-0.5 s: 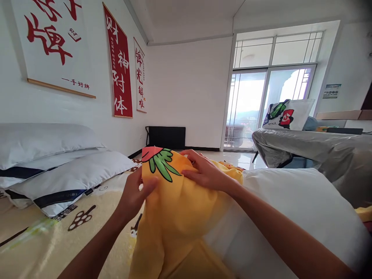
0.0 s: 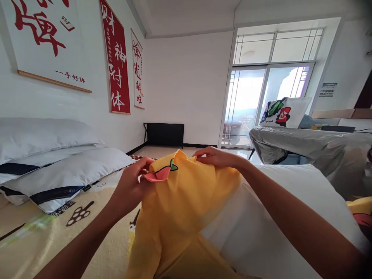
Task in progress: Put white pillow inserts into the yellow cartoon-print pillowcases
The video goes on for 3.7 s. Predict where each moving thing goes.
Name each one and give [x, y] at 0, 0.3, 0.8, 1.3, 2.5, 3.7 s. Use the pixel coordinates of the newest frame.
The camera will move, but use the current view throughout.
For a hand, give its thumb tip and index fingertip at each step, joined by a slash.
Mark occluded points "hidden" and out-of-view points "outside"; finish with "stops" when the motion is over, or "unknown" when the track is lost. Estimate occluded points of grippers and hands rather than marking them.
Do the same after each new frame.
yellow cartoon-print pillowcase: [180, 205] [180, 201] [185, 196] [184, 186] [191, 197] [174, 200]
white pillow insert: [273, 221] [274, 221] [279, 220] [276, 219] [268, 225] [261, 222]
left hand: [162, 173]/[160, 172] [164, 161]/[158, 162] [172, 149]/[170, 151] [151, 152]/[151, 152] [147, 178]/[145, 175] [134, 181]/[139, 180]
right hand: [195, 158]/[194, 165] [201, 160]/[205, 162] [211, 144]/[214, 149] [215, 155]/[219, 161] [218, 152]/[225, 159] [204, 178]/[214, 180]

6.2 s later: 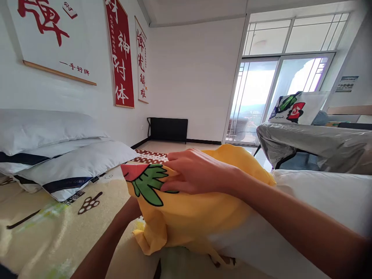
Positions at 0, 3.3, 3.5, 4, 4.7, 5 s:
yellow cartoon-print pillowcase: [195, 205] [154, 175] [164, 170] [154, 179] [143, 187] [145, 181]
white pillow insert: [285, 232] [240, 213] [228, 209] [227, 210] [239, 178] [232, 188]
right hand: [161, 188]/[180, 180] [220, 159]/[215, 158] [209, 164]/[205, 164] [198, 179]/[202, 169] [179, 157]/[175, 162] [187, 159]/[184, 163]

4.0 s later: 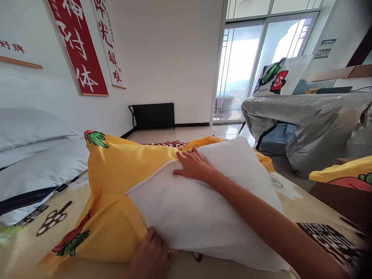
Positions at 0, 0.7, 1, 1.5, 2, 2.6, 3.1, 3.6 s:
yellow cartoon-print pillowcase: [119, 182] [88, 204] [94, 194] [70, 189] [155, 163] [155, 179] [170, 172] [149, 188]
white pillow insert: [206, 201] [215, 167] [208, 180] [224, 156] [213, 192] [216, 219] [222, 225] [176, 242]
left hand: [170, 253]/[166, 251] [192, 252]/[194, 254] [132, 257]/[140, 256] [148, 205]/[144, 218] [166, 211]/[166, 205] [182, 211]/[186, 209] unknown
right hand: [173, 173]/[179, 161] [140, 153]/[137, 160] [153, 154]/[152, 159] [148, 132]/[146, 137] [158, 204]/[157, 203] [207, 183]/[204, 179] [166, 230]/[161, 239] [169, 235]/[154, 204]

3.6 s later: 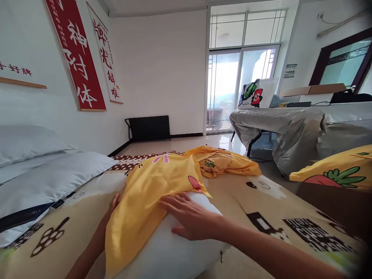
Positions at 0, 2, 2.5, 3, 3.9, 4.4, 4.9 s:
yellow cartoon-print pillowcase: [151, 194] [159, 211] [162, 205] [162, 205] [159, 198] [161, 200] [155, 172]
white pillow insert: [177, 244] [172, 277] [183, 246] [185, 250] [179, 246] stops
right hand: [172, 233]/[157, 205] [237, 255]/[237, 266] [192, 174]/[194, 180] [201, 177]/[201, 182] [195, 195]/[187, 185] [234, 217]/[220, 209] [213, 148]/[212, 150]

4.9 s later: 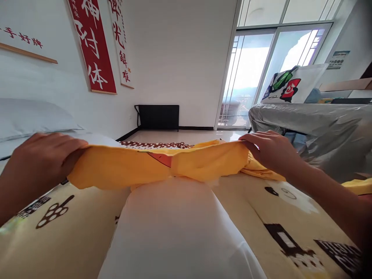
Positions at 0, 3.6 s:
white pillow insert: [174, 232] [172, 197]
right hand: [242, 141]/[239, 144] [178, 192]/[180, 204]

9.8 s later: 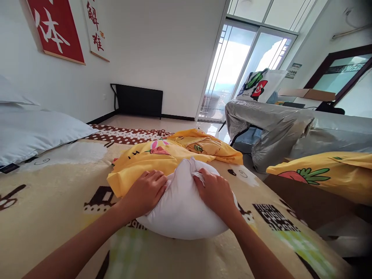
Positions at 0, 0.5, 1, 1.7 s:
yellow cartoon-print pillowcase: [151, 161] [148, 159] [147, 160] [146, 154]
white pillow insert: [183, 201] [177, 213] [172, 207] [172, 195]
left hand: [166, 183]/[167, 182] [154, 181]/[151, 176] [141, 156]/[139, 159] [152, 169]/[156, 166]
right hand: [196, 176]/[198, 177] [200, 220]/[197, 212] [196, 216]/[191, 209] [185, 183]/[183, 183]

